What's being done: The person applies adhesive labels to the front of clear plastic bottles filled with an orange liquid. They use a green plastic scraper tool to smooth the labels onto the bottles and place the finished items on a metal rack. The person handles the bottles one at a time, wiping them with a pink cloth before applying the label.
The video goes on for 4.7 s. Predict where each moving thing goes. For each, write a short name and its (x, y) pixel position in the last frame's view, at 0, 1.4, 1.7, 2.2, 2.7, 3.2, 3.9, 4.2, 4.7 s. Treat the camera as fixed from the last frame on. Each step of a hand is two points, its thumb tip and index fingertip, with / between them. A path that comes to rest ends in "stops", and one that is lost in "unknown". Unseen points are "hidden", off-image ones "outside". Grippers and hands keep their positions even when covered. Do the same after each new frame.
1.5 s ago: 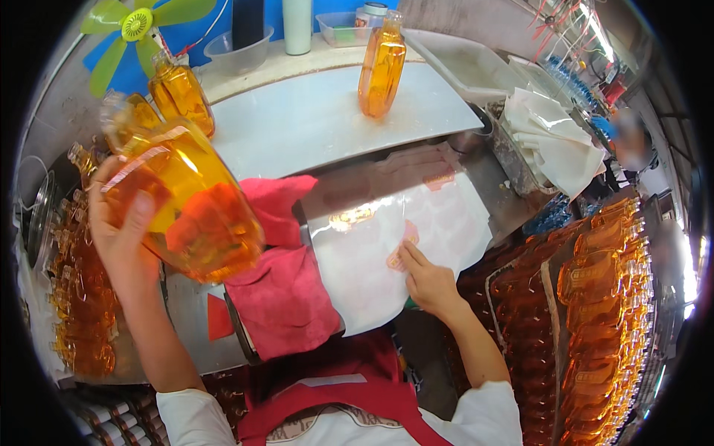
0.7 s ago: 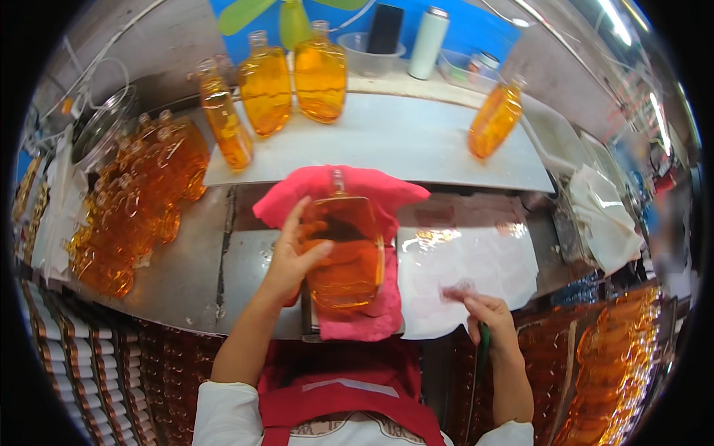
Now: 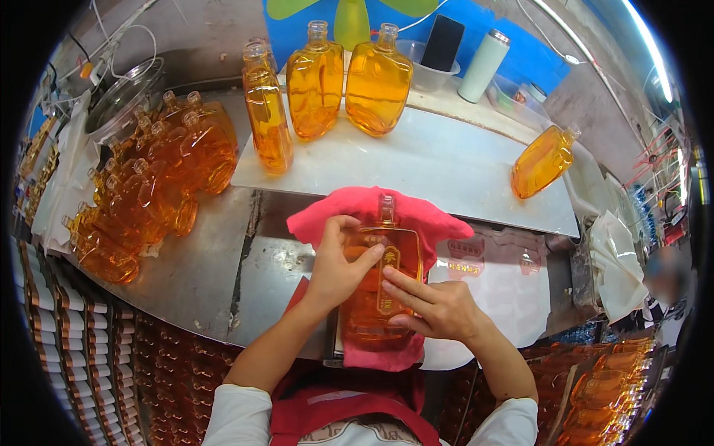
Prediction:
amber flat bottle: (379, 281) (380, 282) (381, 280) (385, 279) (384, 278) (388, 280) (381, 274) (385, 283) (532, 279)
green plastic scraper: hidden (410, 337) (411, 335) (448, 310) (402, 272) (407, 203) (390, 342) (471, 313) (571, 312)
left hand: (380, 248)/(359, 225) (377, 300)/(382, 246) (379, 301)/(381, 245) (381, 301)/(384, 245) (381, 300)/(375, 233) (384, 301)/(353, 222) (354, 262)/(347, 227) (363, 282)/(354, 236) (294, 195)/(237, 153)
right hand: (396, 317)/(389, 285) (393, 301)/(423, 256) (392, 300)/(421, 256) (465, 272)/(443, 278) (396, 278)/(398, 255) (401, 210)/(411, 198) (405, 347)/(403, 346) (468, 290)/(473, 268) (582, 253)/(584, 261)

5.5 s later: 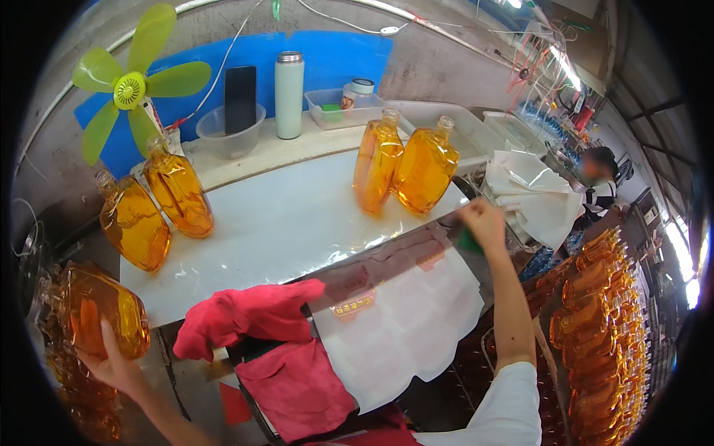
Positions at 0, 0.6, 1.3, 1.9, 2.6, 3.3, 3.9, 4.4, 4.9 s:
amber flat bottle: (103, 312) (259, 369) (258, 366) (255, 370) (260, 363) (263, 367) (262, 366) (263, 367) (256, 371)
green plastic scraper: (470, 240) (453, 260) (430, 397) (301, 345) (317, 401) (322, 402) (323, 399) (321, 403) (349, 356)
gold-lettered label: (431, 256) (432, 254) (368, 390) (274, 364) stops
left hand: (100, 322)/(78, 313) (243, 377)/(231, 338) (245, 366)/(210, 330) (272, 380)/(224, 340) (275, 382)/(242, 341) (260, 385)/(243, 345) (267, 384)/(240, 344) stops
right hand: (460, 208)/(468, 210) (443, 250)/(450, 245) (379, 368)/(376, 365) (265, 311)/(266, 286) (283, 372)/(291, 323) (286, 372)/(290, 322) (285, 372)/(289, 323) (285, 374)/(291, 324) (348, 306)/(325, 326)

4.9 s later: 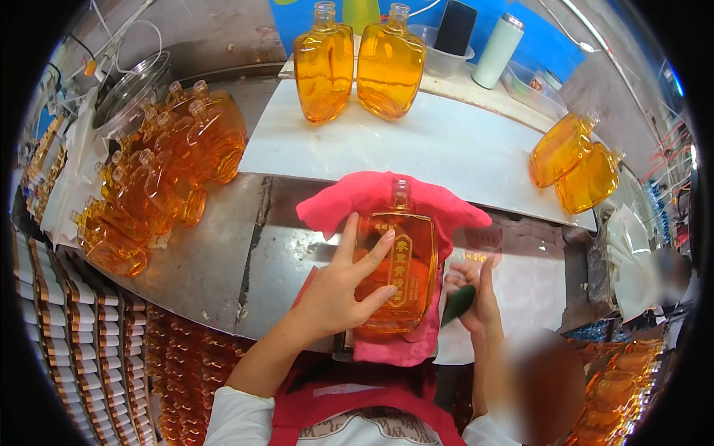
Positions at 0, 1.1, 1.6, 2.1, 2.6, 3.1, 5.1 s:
amber flat bottle: (394, 270) (399, 269) (392, 267) (403, 282) (520, 219) (524, 125) (527, 122)
amber flat bottle: (324, 70) (324, 70) (324, 70) (324, 70) (324, 70) (320, 75) (390, 275)
green plastic scraper: (457, 303) (418, 191) (418, 268) (493, 319) (576, 262) (552, 132) (442, 309)
gold-lettered label: (399, 269) (402, 269) (399, 265) (413, 287) hidden hidden hidden
gold-lettered label: (483, 239) (483, 239) (483, 239) (483, 239) (483, 239) (483, 239) (397, 279)
left hand: (391, 291)/(397, 234) (393, 292)/(365, 209) (361, 265)/(353, 223) (376, 290)/(375, 236) (342, 189)/(318, 138) (324, 89)/(301, 64) (393, 293)/(383, 231)
right hand: (486, 256)/(451, 265) (421, 198)/(428, 186) (427, 277)/(433, 270) (487, 291)/(500, 266) (581, 190)/(584, 198) (545, 90)/(556, 89) (421, 260)/(440, 224)

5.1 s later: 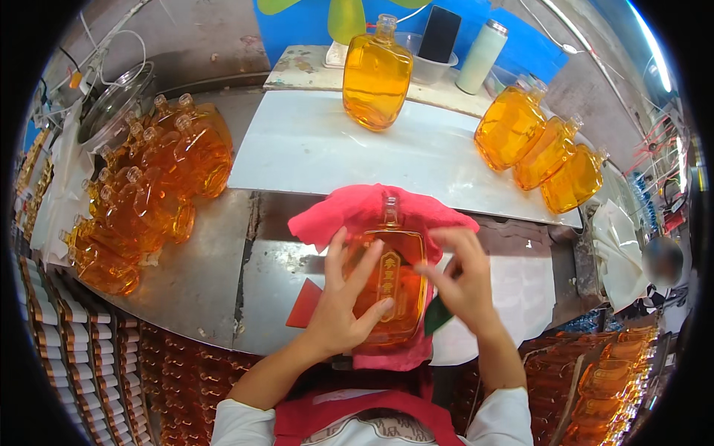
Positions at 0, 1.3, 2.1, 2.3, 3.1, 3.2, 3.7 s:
green plastic scraper: (437, 314) (417, 344) (423, 342) (456, 311) (397, 225) (412, 211) (409, 289)
gold-lettered label: (389, 285) (377, 275) (380, 277) (387, 276) (399, 284) (397, 284) (387, 272)
left hand: (389, 301)/(377, 242) (378, 302)/(388, 253) (382, 305)/(391, 253) (385, 306)/(392, 253) (386, 306)/(360, 229) (386, 306)/(351, 228) (362, 279)/(346, 232)
right hand: (415, 268)/(432, 233) (404, 301)/(428, 257) (413, 294)/(430, 259) (462, 271)/(446, 274) (403, 222)/(404, 203) (408, 224)/(408, 211) (422, 307)/(420, 302)

